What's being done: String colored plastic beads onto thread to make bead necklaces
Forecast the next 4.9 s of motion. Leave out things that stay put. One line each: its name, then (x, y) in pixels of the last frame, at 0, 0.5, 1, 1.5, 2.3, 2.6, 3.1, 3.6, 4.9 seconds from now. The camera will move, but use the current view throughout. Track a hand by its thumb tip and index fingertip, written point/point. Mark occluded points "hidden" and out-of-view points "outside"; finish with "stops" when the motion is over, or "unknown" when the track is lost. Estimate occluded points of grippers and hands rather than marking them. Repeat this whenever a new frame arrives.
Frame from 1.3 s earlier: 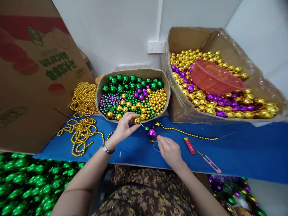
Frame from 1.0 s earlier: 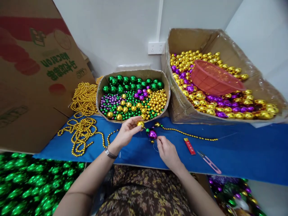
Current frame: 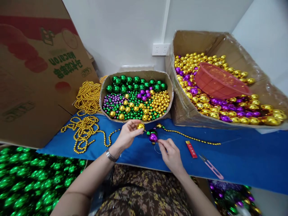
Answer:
long beading needle: (151, 135) (151, 137) (155, 136) (148, 133) (146, 133) (147, 134) (147, 134) (143, 140) (286, 161)
partly strung bead necklace: (157, 128) (157, 128) (158, 127) (157, 128) (156, 129) (156, 129) (156, 129) (153, 134) (159, 133)
medium gold bead: (141, 127) (143, 128) (150, 128) (142, 128) (141, 129) (142, 130) (142, 130) (148, 145) hidden
small purple bead: hidden hidden hidden (129, 111) (135, 121) (135, 121) (136, 122) (145, 141) (155, 137)
left hand: (144, 129)/(140, 122) (146, 132)/(143, 124) (114, 102)/(113, 103) (126, 108)/(127, 107) (134, 119)/(132, 119) (134, 120)/(133, 118) (135, 121)/(133, 119) (144, 137)/(143, 137) (158, 141)/(158, 136)
right hand: (160, 143)/(157, 141) (158, 143)/(156, 139) (161, 142)/(160, 136) (157, 142)/(156, 136) (158, 143)/(156, 137) (158, 143)/(157, 138) (158, 145)/(156, 139) (160, 151)/(156, 144) (244, 158)/(231, 154)

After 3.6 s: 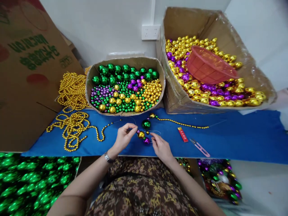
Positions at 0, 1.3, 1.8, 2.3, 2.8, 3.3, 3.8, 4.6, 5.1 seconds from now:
long beading needle: (136, 131) (272, 137) outside outside (167, 108) (159, 117) (155, 117) (160, 111) (151, 117)
partly strung bead necklace: (147, 124) (151, 123) (154, 128) (141, 118) stops
medium gold bead: (142, 136) hidden (142, 133) (138, 129) (135, 126) stops
small purple bead: (138, 132) (148, 127) (149, 134) (144, 131) (140, 129) stops
large green bead: hidden hidden hidden hidden hidden hidden hidden (147, 74) (129, 105)
left hand: (137, 129)/(136, 129) (151, 130)/(151, 125) (147, 139)/(150, 132) (135, 130)/(143, 122) (131, 88)/(131, 83) (131, 89)/(131, 83) (135, 88)/(133, 90) (147, 70)/(148, 69) (121, 100)/(130, 96)
right hand: (154, 139)/(150, 133) (232, 138)/(220, 135) (268, 125)/(245, 126) outside (170, 123)/(164, 121) (162, 127)/(157, 124) (160, 127)/(155, 125) (163, 121)/(158, 118) (158, 129)/(153, 125)

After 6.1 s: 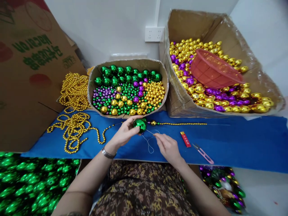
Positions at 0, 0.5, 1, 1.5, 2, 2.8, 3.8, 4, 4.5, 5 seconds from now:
long beading needle: (150, 132) (151, 134) (150, 124) (150, 123) (154, 120) (149, 124) (147, 127) (149, 124) (149, 125) (146, 126)
large green bead: (140, 125) (142, 129) (154, 128) (156, 128) (160, 126) (154, 129) (155, 142) stops
small gold bead: hidden hidden hidden hidden (148, 102) (141, 114) hidden hidden hidden hidden
medium purple bead: hidden hidden hidden hidden hidden (137, 100) (140, 94) (139, 99) (134, 114) (134, 118)
left hand: (140, 127)/(142, 117) (146, 136)/(145, 120) (141, 111)/(143, 110) (143, 107)/(144, 108) (148, 103)/(149, 103) (141, 112)/(144, 112) (142, 101)/(140, 98) (140, 101)/(139, 96) (134, 114)/(135, 108) (136, 118)/(137, 111)
right hand: (157, 138)/(153, 135) (156, 139)/(152, 138) (161, 137)/(156, 136) (162, 136)/(157, 135) (164, 135)/(160, 134) (161, 137)/(156, 135) (155, 134)/(150, 130) (155, 133)/(151, 129) (157, 135)/(153, 132) (157, 135)/(153, 132)

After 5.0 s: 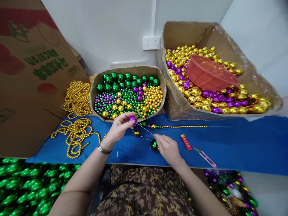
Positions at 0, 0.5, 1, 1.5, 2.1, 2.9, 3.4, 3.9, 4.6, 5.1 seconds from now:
long beading needle: (146, 130) (147, 133) (147, 134) (148, 135) (145, 130) (145, 128) (145, 129) (144, 129) (145, 131) (146, 133)
medium purple bead: (133, 121) (137, 125) (137, 127) (137, 128) (150, 134) (149, 133) (149, 133) stops
small green bead: hidden hidden hidden hidden hidden (133, 118) (142, 126) (144, 129) (143, 129) (144, 131)
medium gold bead: hidden hidden hidden hidden hidden hidden hidden (120, 107) (135, 123) (135, 125)
left hand: (135, 122)/(136, 115) (140, 127)/(139, 121) (141, 130)/(139, 123) (142, 131)/(140, 124) (129, 117)/(130, 116) (132, 117)/(136, 115) (133, 117)/(135, 113) (122, 108)/(121, 103) (137, 127)/(137, 118) (137, 128)/(135, 118)

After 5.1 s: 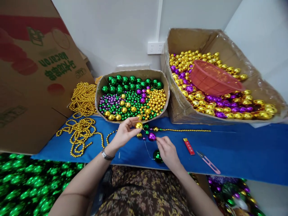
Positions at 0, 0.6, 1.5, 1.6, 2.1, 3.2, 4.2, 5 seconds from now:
long beading needle: (149, 134) (148, 135) (148, 136) (148, 136) (151, 134) (146, 133) (140, 130) (157, 106)
partly strung bead necklace: (146, 127) (146, 127) (146, 128) (146, 127) (145, 129) (146, 128) (144, 131) (151, 146)
large green bead: (158, 156) (158, 156) (158, 156) (158, 156) (154, 152) (155, 152) hidden (146, 152)
medium purple bead: (152, 137) (151, 138) (151, 139) (151, 139) (154, 138) (153, 138) (144, 143) (154, 154)
medium gold bead: (139, 126) (138, 127) (141, 129) (141, 129) (146, 128) (141, 128) (144, 140) (154, 143)
small purple bead: hidden hidden hidden hidden hidden (131, 119) hidden (153, 139)
left hand: (141, 129)/(139, 119) (140, 130)/(138, 121) (143, 133)/(140, 122) (143, 133)/(141, 122) (115, 107)/(117, 105) (131, 118)/(134, 117) (137, 131)/(137, 130) (156, 144)/(160, 130)
right hand: (158, 140)/(154, 139) (158, 142)/(154, 140) (155, 141)/(153, 138) (154, 141)/(152, 137) (158, 142)/(156, 136) (157, 140)/(155, 134) (147, 137)/(142, 132) (160, 111)/(152, 107)

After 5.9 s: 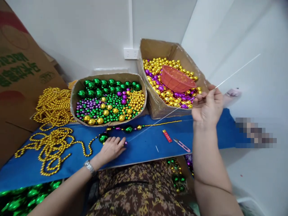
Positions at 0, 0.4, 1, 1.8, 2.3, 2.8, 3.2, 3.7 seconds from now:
long beading needle: (237, 71) (181, 81) (159, 88) (164, 95) (175, 94) (194, 93) (163, 102) (141, 117)
left hand: (124, 146)/(124, 138) (134, 129)/(137, 125) (146, 125)/(148, 128) (136, 141)/(136, 144) (124, 145)/(129, 145) (123, 148)/(126, 145) (106, 106)/(107, 105) (108, 92)/(104, 88)
right hand: (212, 85)/(209, 86) (171, 105)/(168, 104) (156, 108)/(153, 108) (157, 113)/(154, 114) (168, 110)/(166, 111) (183, 107)/(180, 108) (160, 117)/(156, 115) (145, 124)/(141, 124)

